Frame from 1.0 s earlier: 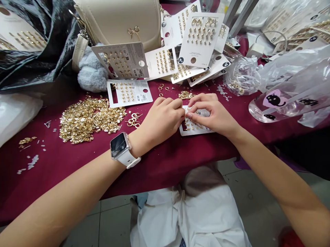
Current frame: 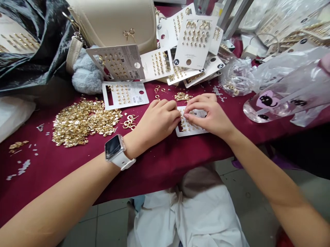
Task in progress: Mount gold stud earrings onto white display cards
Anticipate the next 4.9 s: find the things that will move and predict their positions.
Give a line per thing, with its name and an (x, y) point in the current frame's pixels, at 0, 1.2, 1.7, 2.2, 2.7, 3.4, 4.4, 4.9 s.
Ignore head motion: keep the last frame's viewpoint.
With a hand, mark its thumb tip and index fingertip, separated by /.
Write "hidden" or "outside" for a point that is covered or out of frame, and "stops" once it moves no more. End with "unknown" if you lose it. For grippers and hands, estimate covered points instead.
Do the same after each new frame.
right hand: (183, 116)/(182, 116) (182, 116)/(183, 117) (183, 116)/(183, 117) (183, 113)/(183, 119) (183, 113)/(183, 119) (183, 113)/(186, 121) (205, 87)/(201, 91) (202, 103)/(197, 104)

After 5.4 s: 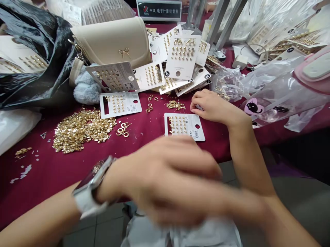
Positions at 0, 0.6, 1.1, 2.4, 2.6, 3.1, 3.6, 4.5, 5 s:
left hand: (203, 172)/(221, 181) (172, 126)/(169, 127) stops
right hand: (193, 108)/(194, 113) (187, 108)/(183, 110) (186, 108)/(180, 110) (183, 122)/(182, 125) (184, 120)/(182, 124) (186, 111)/(181, 117) (193, 107)/(190, 111) (185, 112)/(181, 112) (178, 120)/(176, 123)

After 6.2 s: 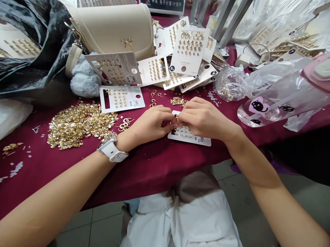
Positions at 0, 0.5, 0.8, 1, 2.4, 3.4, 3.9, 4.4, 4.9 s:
right hand: (182, 117)/(182, 124) (184, 116)/(182, 123) (184, 116)/(180, 122) (182, 116)/(176, 120) (180, 124)/(180, 125) (180, 125)/(179, 126) (179, 124)/(177, 126) (179, 124)/(178, 128) (192, 101)/(190, 105)

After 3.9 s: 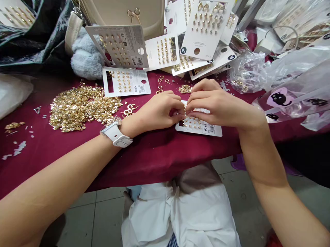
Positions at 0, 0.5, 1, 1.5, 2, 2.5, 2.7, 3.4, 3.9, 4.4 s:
white earring display card with gold studs: (199, 119) (199, 119) (198, 118) (200, 118) (200, 118) (199, 113) stops
right hand: (187, 113)/(184, 116) (187, 113)/(185, 118) (203, 88)/(200, 93) (211, 84)/(213, 89) (204, 101)/(201, 102) (204, 94)/(201, 97) (200, 96)/(196, 98) (193, 110)/(189, 114) stops

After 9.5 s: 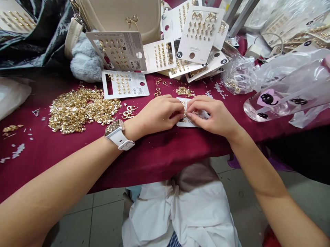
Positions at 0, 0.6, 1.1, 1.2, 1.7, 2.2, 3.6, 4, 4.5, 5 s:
right hand: (189, 114)/(187, 117) (190, 113)/(187, 115) (189, 114)/(188, 117) (189, 114)/(187, 117) (190, 110)/(189, 113) (189, 112)/(188, 117) (189, 111)/(191, 116) (188, 105)/(187, 108) (202, 89)/(197, 92) (196, 93)/(192, 96)

